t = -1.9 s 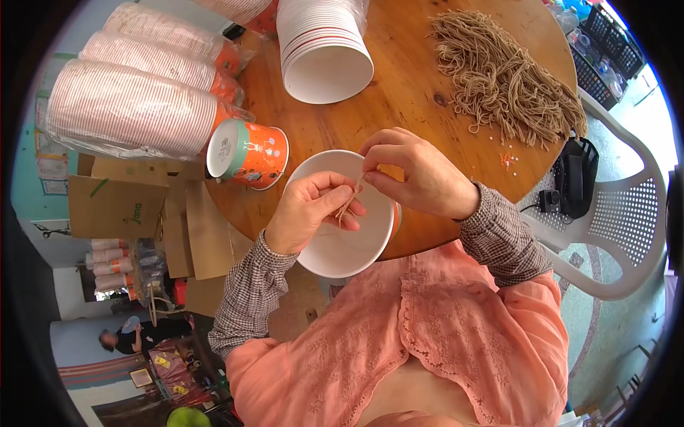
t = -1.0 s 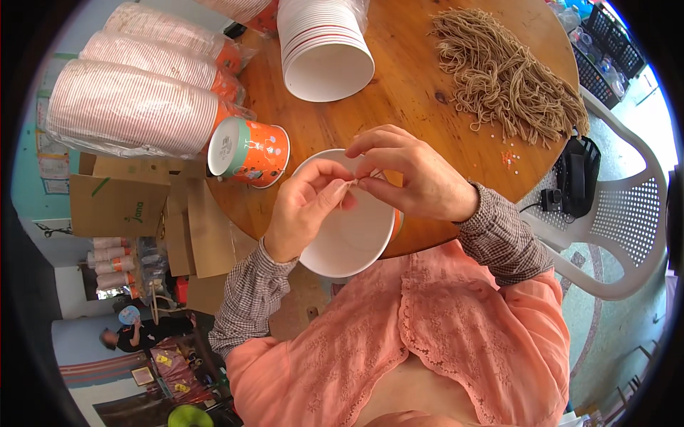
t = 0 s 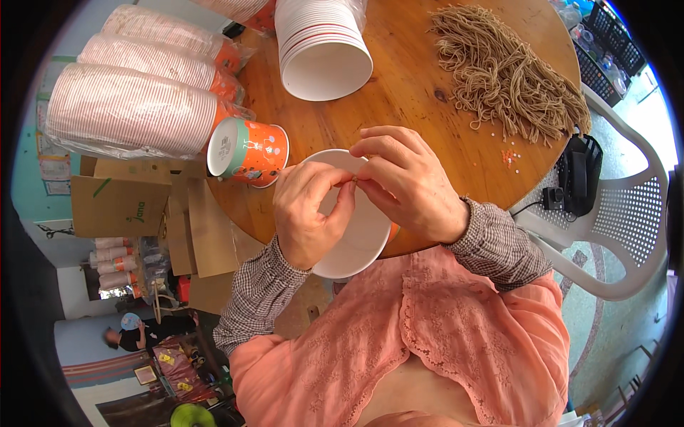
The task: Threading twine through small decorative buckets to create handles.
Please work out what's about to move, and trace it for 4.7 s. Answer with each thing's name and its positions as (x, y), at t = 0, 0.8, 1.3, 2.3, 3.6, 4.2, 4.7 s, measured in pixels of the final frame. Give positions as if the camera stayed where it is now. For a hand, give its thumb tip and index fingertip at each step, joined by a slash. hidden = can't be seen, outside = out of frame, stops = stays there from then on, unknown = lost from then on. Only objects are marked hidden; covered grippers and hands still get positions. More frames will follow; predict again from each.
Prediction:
left hand: (347, 183)/(347, 180) (346, 183)/(340, 181) (345, 184)/(340, 181) (352, 180)/(343, 174) (332, 175)/(346, 180) (354, 184)/(352, 169) (358, 187)/(354, 181)

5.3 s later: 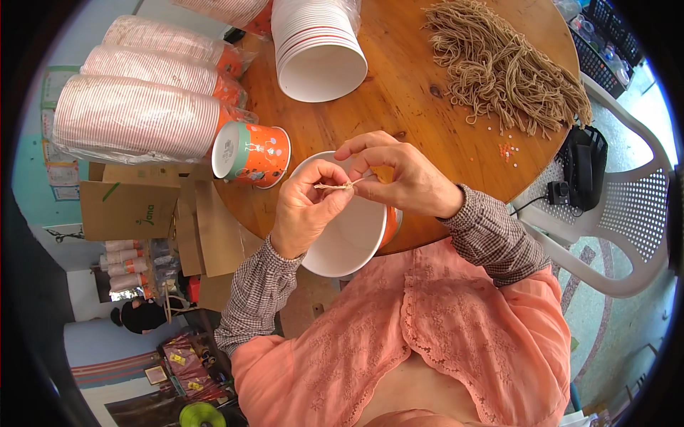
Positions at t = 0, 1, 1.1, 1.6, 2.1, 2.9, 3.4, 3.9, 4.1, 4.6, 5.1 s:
piece of brown twine: (346, 186) (344, 176) (346, 176) (343, 177) (344, 177) (347, 172) (343, 170) (347, 168) (353, 169) (341, 196) (336, 208)
left hand: (350, 188)/(345, 180) (343, 180)/(340, 175) (342, 179)/(339, 175) (338, 181)/(333, 177) (343, 181)/(342, 173) (347, 179)/(349, 165) (337, 173)/(336, 165) (351, 182)/(352, 181) (354, 184)/(352, 184) (317, 203)/(317, 201) (319, 213)/(319, 215)
right hand: (361, 190)/(357, 180) (365, 182)/(364, 173) (367, 179)/(367, 171) (365, 181)/(362, 170) (345, 169)/(345, 163) (348, 149)/(348, 148) (356, 170)/(351, 157) (349, 153)/(352, 148) (353, 147)/(357, 147) (361, 190)/(356, 169) (361, 206)/(360, 203)

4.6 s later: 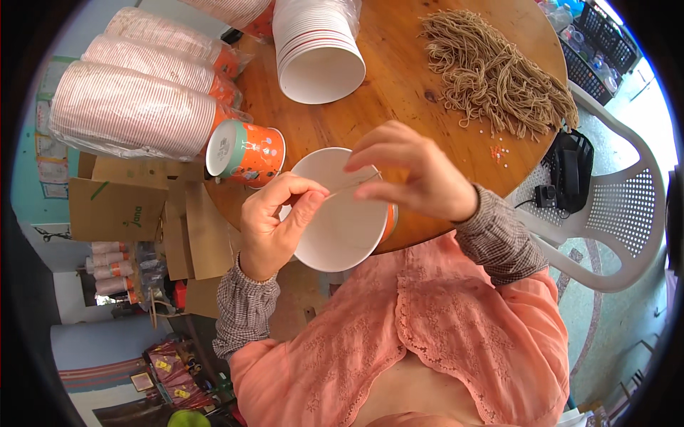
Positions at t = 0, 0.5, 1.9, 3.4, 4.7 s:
orange Halloween paper bucket: (340, 210) (336, 212) (330, 164) (339, 145) (241, 149)
piece of brown twine: (344, 189) (336, 202) (289, 178) hidden hidden
left hand: (321, 195)/(320, 195) (319, 207)/(319, 210) (271, 152)/(271, 145) (336, 201)/(330, 195) (240, 181)/(241, 179)
right hand: (364, 183)/(359, 163) (362, 201)/(361, 197) (282, 167)/(282, 175) (390, 151)/(390, 137) (389, 160)/(390, 156)

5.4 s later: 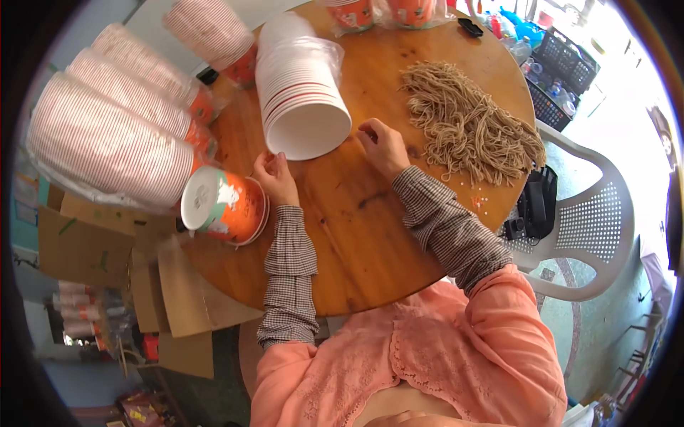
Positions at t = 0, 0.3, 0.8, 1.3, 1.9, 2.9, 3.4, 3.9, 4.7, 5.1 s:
orange Halloween paper bucket: (308, 128) (314, 123) (313, 123) (315, 138) (320, 160) (316, 150) (318, 127) stops
piece of brown twine: hidden hidden hidden hidden hidden hidden hidden (354, 169) (368, 153) (386, 147)
left hand: (281, 152)/(267, 153) (285, 145)/(276, 148) (294, 150)/(289, 155) (294, 159)/(286, 152) (296, 194)/(292, 182) (297, 177)/(296, 173) (301, 152)/(304, 157) (324, 174)/(332, 183) stops
right hand: (360, 133)/(364, 126) (356, 130)/(365, 120) (356, 121)/(362, 114) (362, 152)/(351, 108) (419, 114)/(422, 112) (352, 166)/(348, 166) (356, 156)/(354, 152) (337, 180)/(335, 177) (415, 110)/(427, 114) (345, 167)/(341, 159)

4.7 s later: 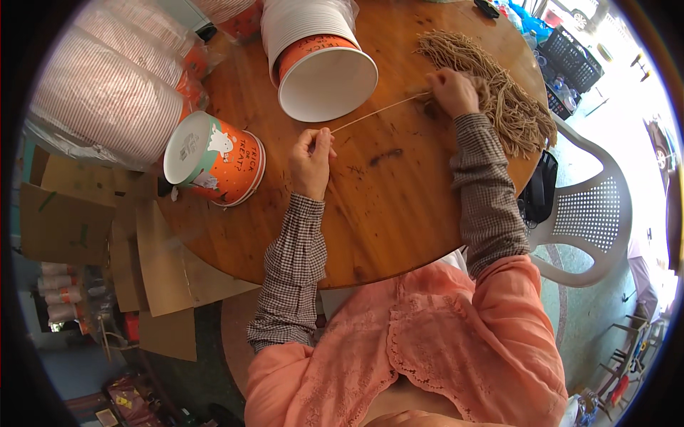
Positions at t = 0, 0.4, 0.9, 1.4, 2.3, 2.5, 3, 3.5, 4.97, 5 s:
orange Halloween paper bucket: (326, 79) (326, 79) (326, 79) (326, 79) (326, 79) (326, 79) (326, 79) (307, 85) (302, 96) (301, 96)
piece of brown twine: (376, 112) (400, 105) (390, 108) (394, 107) (389, 108) (386, 109) (390, 107) (419, 99) (399, 108) (399, 108)
left hand: (327, 129)/(334, 139) (328, 130)/(330, 142) (331, 133)/(332, 137) (331, 131)/(332, 132) (337, 133)/(338, 138) (336, 133)/(336, 138) (337, 135)/(332, 132) (349, 130)/(330, 101) (345, 133)/(334, 118) (344, 133)/(334, 120)
right hand: (428, 75)/(438, 81) (353, 122)/(349, 114) (346, 134)/(349, 132) (348, 130)/(351, 127) (348, 134)/(351, 131) (348, 134)/(352, 131) (352, 126)/(353, 122) (371, 86)/(369, 89) (346, 124)/(347, 121) (347, 123)/(347, 120)

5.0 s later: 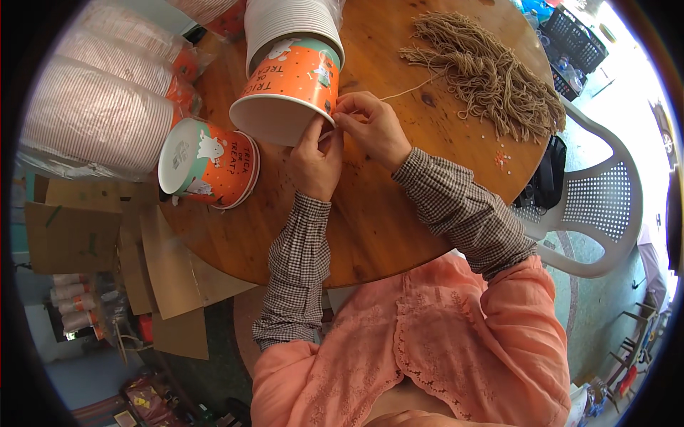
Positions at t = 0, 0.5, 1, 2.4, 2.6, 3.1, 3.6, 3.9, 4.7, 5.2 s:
orange Halloween paper bucket: (289, 92) (283, 93) (277, 96) (280, 91) (282, 91) (286, 95) (296, 98) (304, 101) (290, 109) (283, 126)
piece of brown twine: (395, 96) (389, 95) (385, 97) (358, 104) (359, 108) (359, 109) (358, 109) (367, 116) (361, 107) (360, 111)
left hand: (338, 126)/(327, 113) (326, 117)/(325, 112) (345, 120)/(345, 113) (344, 124)/(344, 121) (349, 125)/(349, 122) (348, 124)/(351, 113) (343, 121)/(334, 116) (364, 127)/(364, 121) (359, 102)/(346, 102) (349, 111)/(358, 107)
right hand: (340, 116)/(340, 112) (338, 120)/(334, 108) (347, 129)/(337, 110) (383, 109)/(369, 100) (369, 113)/(361, 103) (368, 111)/(369, 106) (374, 107)/(377, 101) (374, 108)/(377, 101) (377, 113)/(380, 111) (375, 119)/(375, 116)

